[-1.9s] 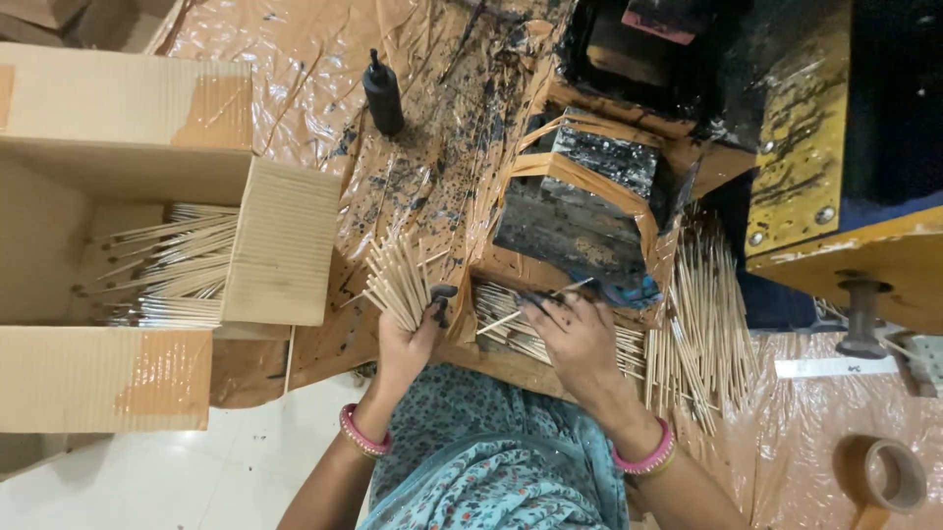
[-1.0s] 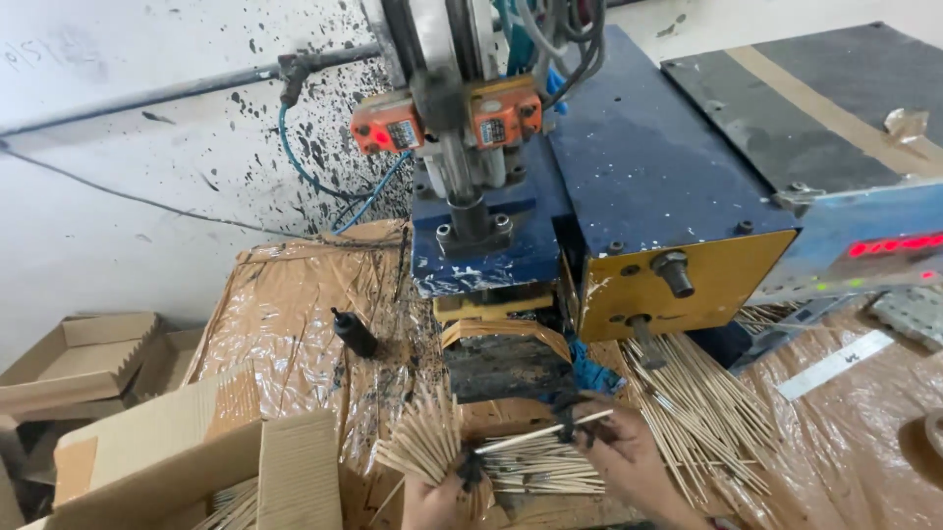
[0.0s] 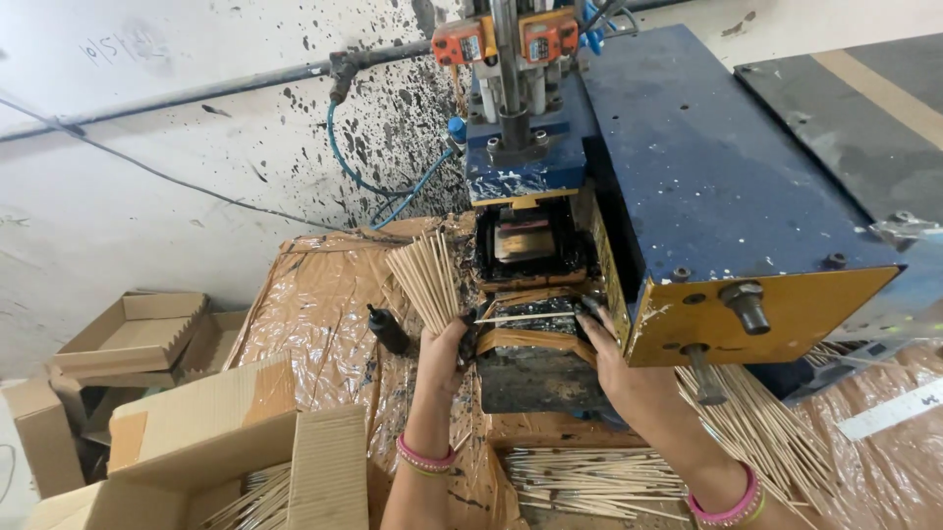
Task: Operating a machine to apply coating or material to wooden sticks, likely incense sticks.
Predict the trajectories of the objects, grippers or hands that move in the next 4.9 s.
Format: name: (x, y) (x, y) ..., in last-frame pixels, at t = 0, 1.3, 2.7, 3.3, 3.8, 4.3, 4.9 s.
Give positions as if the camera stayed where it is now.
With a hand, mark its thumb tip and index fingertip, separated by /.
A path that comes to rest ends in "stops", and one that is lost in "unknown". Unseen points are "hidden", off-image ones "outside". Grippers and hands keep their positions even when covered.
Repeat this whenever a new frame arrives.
bundle of wooden sticks: (427, 283) (456, 442) (372, 402) (400, 294) (422, 287) (371, 411) (418, 284)
thin wooden stick: hidden hidden (408, 361) (495, 331) (508, 320) hidden hidden
thin wooden stick: hidden hidden hidden hidden hidden (431, 386) (512, 323)
left hand: (462, 322)/(463, 319) (473, 462)/(474, 450) (417, 422)/(418, 415) (434, 337)/(442, 333) (457, 328)/(460, 322) (417, 439)/(421, 432) (452, 328)/(454, 320)
right hand: (602, 347)/(588, 318) (631, 452)/(626, 421) (761, 423)/(760, 401) (581, 343)/(581, 317) (593, 337)/(600, 325) (769, 433)/(764, 402) (576, 325)/(590, 302)

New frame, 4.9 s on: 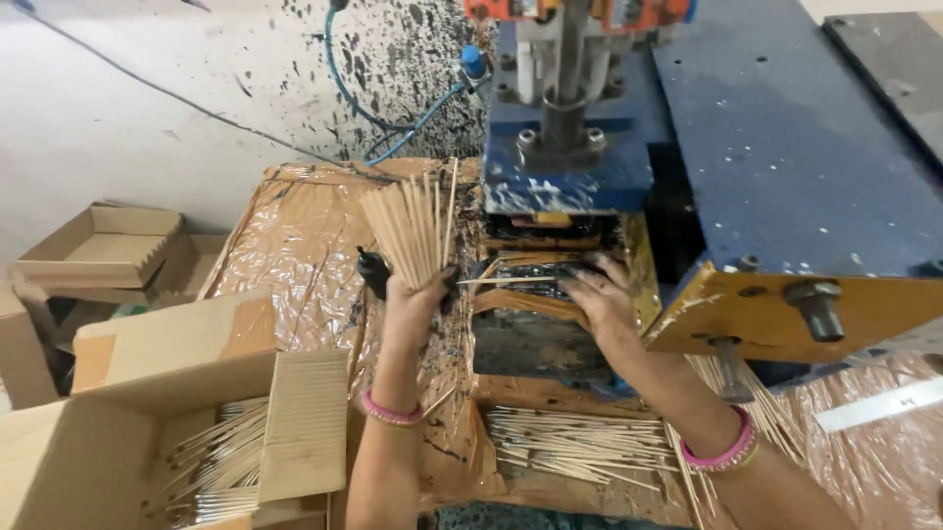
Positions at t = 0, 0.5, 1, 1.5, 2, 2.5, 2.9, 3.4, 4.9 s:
bundle of wooden sticks: (411, 233) (409, 237) (392, 356) (399, 246) (417, 247) (380, 438) (417, 366) (411, 235) (411, 230)
thin wooden stick: hidden hidden (484, 345) (508, 285) (509, 287) hidden hidden hidden hidden
thin wooden stick: hidden hidden hidden hidden hidden hidden (521, 368) (493, 275) hidden
left hand: (446, 282)/(449, 274) (450, 272)/(452, 272) (421, 381)/(428, 372) (440, 294)/(446, 283) (453, 288)/(457, 289) (421, 455)/(419, 435) (448, 386)/(458, 366) (452, 276)/(456, 269) (445, 271)/(451, 269)
right hand: (576, 284)/(593, 261) (592, 292)/(587, 275) (716, 416)/(736, 375) (577, 298)/(568, 287) (610, 307)/(603, 291) (625, 440)/(608, 416) (587, 364)/(581, 347) (622, 311)/(616, 288) (599, 299)/(595, 280)

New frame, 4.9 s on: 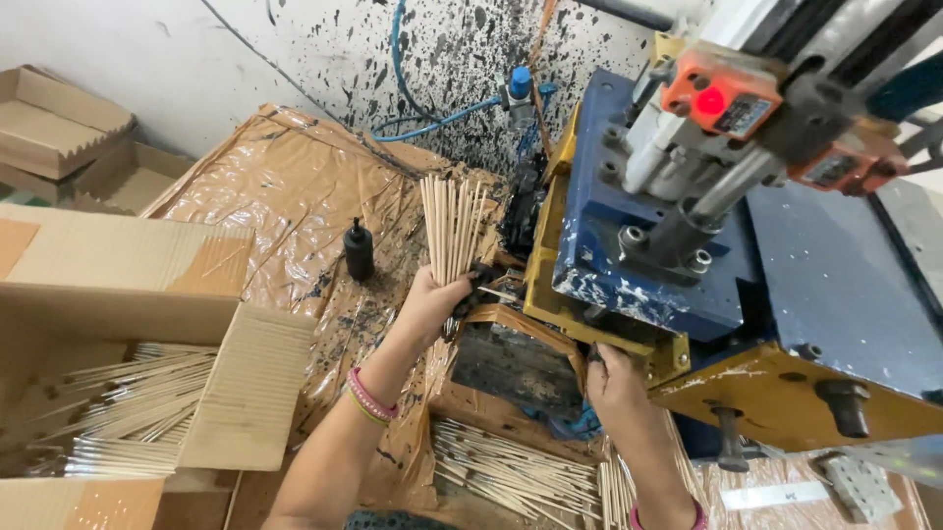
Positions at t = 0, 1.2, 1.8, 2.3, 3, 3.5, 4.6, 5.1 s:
bundle of wooden sticks: (452, 231) (419, 245) (432, 245) (459, 423) (460, 226) (380, 298) (465, 223) (342, 314)
thin wooden stick: hidden hidden hidden (525, 433) (525, 307) (577, 366) hidden hidden
thin wooden stick: hidden hidden hidden hidden hidden hidden (513, 300) (605, 367)
left hand: (470, 282)/(475, 282) (448, 292)/(450, 297) (459, 301)/(464, 292) (456, 450)/(465, 446) (468, 283)/(473, 282) (416, 344)/(423, 337) (471, 277)/(480, 272) (376, 355)/(378, 344)
right hand: (598, 359)/(598, 340) (586, 353)/(573, 336) (600, 360)/(596, 340) (628, 480)/(630, 460) (595, 366)/(586, 332) (645, 437)/(643, 417) (593, 360)/(584, 328) (672, 458)/(671, 443)

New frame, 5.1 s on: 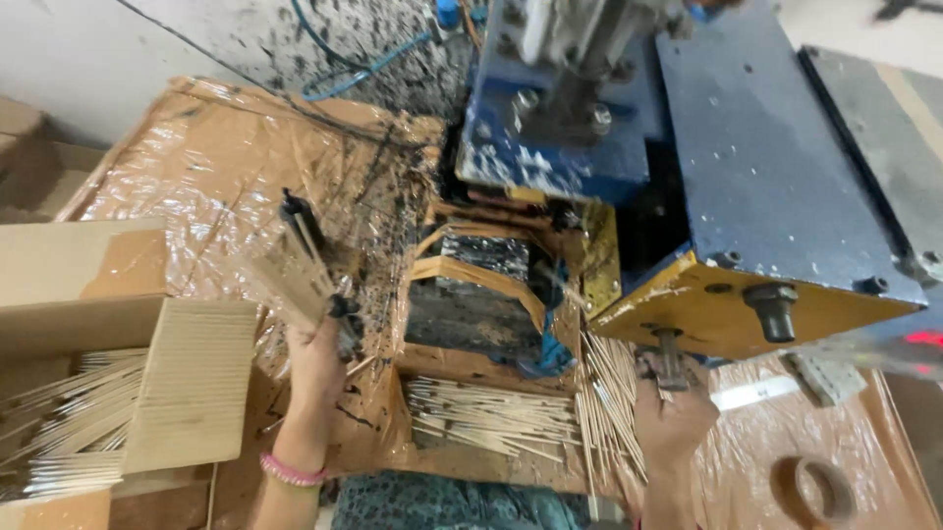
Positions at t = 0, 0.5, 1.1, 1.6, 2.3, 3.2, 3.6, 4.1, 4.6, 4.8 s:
bundle of wooden sticks: (292, 283) (455, 329) (390, 174) (343, 376) (359, 220) (290, 307) (476, 358) (394, 161) (350, 333) (332, 422)
thin wooden stick: hidden (528, 370) (455, 244) hidden hidden hidden hidden hidden hidden hidden
thin wooden stick: hidden hidden hidden hidden hidden hidden (516, 377) (477, 237) (545, 300) hidden
left hand: (337, 319)/(337, 307) (448, 372)/(464, 358) (417, 229)/(419, 232) (356, 388)/(352, 382) (389, 263)/(391, 257) (337, 336)/(343, 338) (450, 392)/(452, 383) (417, 224)/(416, 227) (375, 364)/(381, 357) (353, 426)/(354, 417)
right hand: (644, 372)/(642, 358) (580, 383)/(580, 363) (559, 296)/(551, 266) (663, 384)/(660, 379) (541, 304)/(523, 285) (673, 388)/(675, 369) (559, 392)/(560, 363) (557, 282)/(537, 252) (621, 346)/(624, 339) (683, 406)/(691, 381)

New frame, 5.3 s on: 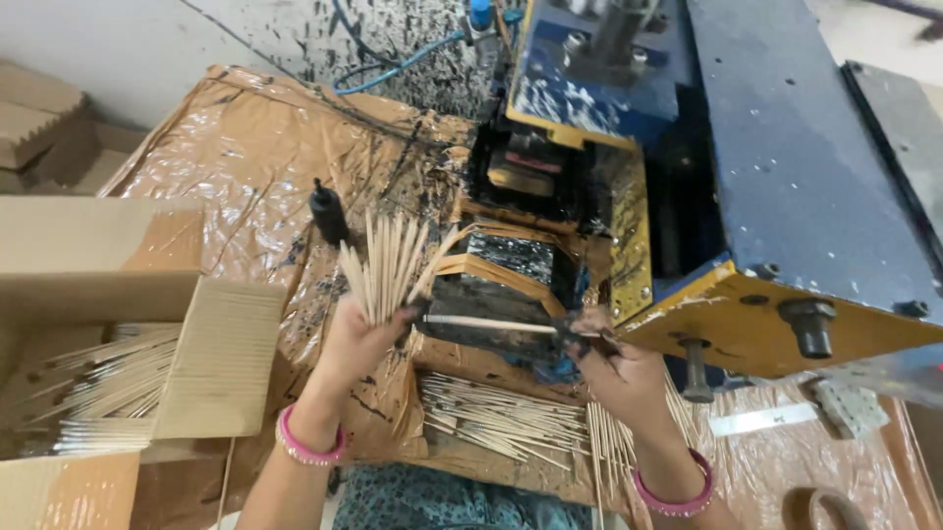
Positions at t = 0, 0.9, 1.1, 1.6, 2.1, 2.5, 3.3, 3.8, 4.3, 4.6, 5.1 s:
bundle of wooden sticks: (386, 268) (334, 268) (326, 316) (400, 206) (426, 164) (319, 279) (416, 164) (404, 193) (389, 443) (408, 275) (424, 176)
thin wooden stick: (494, 324) (575, 307) hidden hidden hidden hidden hidden hidden hidden hidden hidden
thin wooden stick: hidden hidden hidden (489, 280) (498, 243) hidden hidden hidden hidden hidden hidden
thin wooden stick: hidden hidden hidden hidden hidden (360, 250) (493, 243) (493, 242) hidden hidden hidden
thin wooden stick: hidden hidden hidden hidden hidden hidden hidden hidden (463, 379) (493, 318) (472, 242)
left hand: (410, 305)/(424, 297) (368, 312)/(373, 307) (369, 347)/(376, 345) (415, 257)/(421, 254) (445, 217)/(447, 221) (359, 315)/(360, 308) (436, 222)/(438, 234) (427, 239)/(427, 262) (391, 400)/(403, 404) (409, 315)/(424, 309) (447, 227)/(450, 234)
right hand: (577, 348)/(580, 329) (659, 374)/(661, 360) (687, 416)/(692, 392) (563, 309)/(555, 288) (573, 286)/(569, 258) (694, 392)/(701, 375) (563, 275)/(543, 250) (579, 307)/(572, 287) (599, 413)/(614, 373) (571, 340)/(566, 322) (576, 300)/(571, 275)

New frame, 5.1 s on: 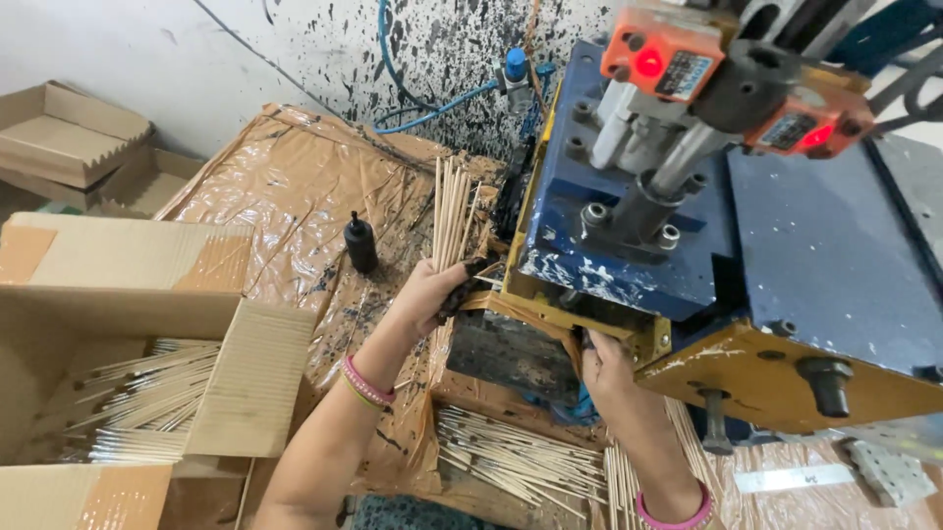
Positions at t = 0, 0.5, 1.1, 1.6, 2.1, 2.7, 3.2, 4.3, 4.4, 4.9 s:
bundle of wooden sticks: (452, 216) (344, 311) (424, 246) (442, 213) (410, 229) (435, 219) (432, 228) (399, 219) (432, 205) (423, 228)
thin wooden stick: hidden hidden (505, 319) (499, 271) (510, 289) (523, 292) (516, 284) hidden hidden hidden
thin wooden stick: hidden hidden hidden hidden hidden hidden hidden (493, 286) (509, 279) (513, 291)
left hand: (470, 267)/(473, 273) (375, 348)/(382, 349) (435, 295)/(441, 309) (460, 263)/(460, 272) (443, 270)/(445, 286) (458, 270)/(456, 280) (455, 273)/(455, 293) (428, 270)/(434, 285) (451, 258)/(451, 271) (450, 270)/(458, 285)
right hand: (593, 345)/(589, 319) (707, 458)/(716, 437) (585, 351)/(578, 334) (601, 334)/(596, 320) (586, 334)/(573, 307) (587, 347)/(580, 314) (586, 322)/(583, 305) (566, 327)/(557, 307) (584, 316)/(564, 291) (595, 340)/(585, 318)

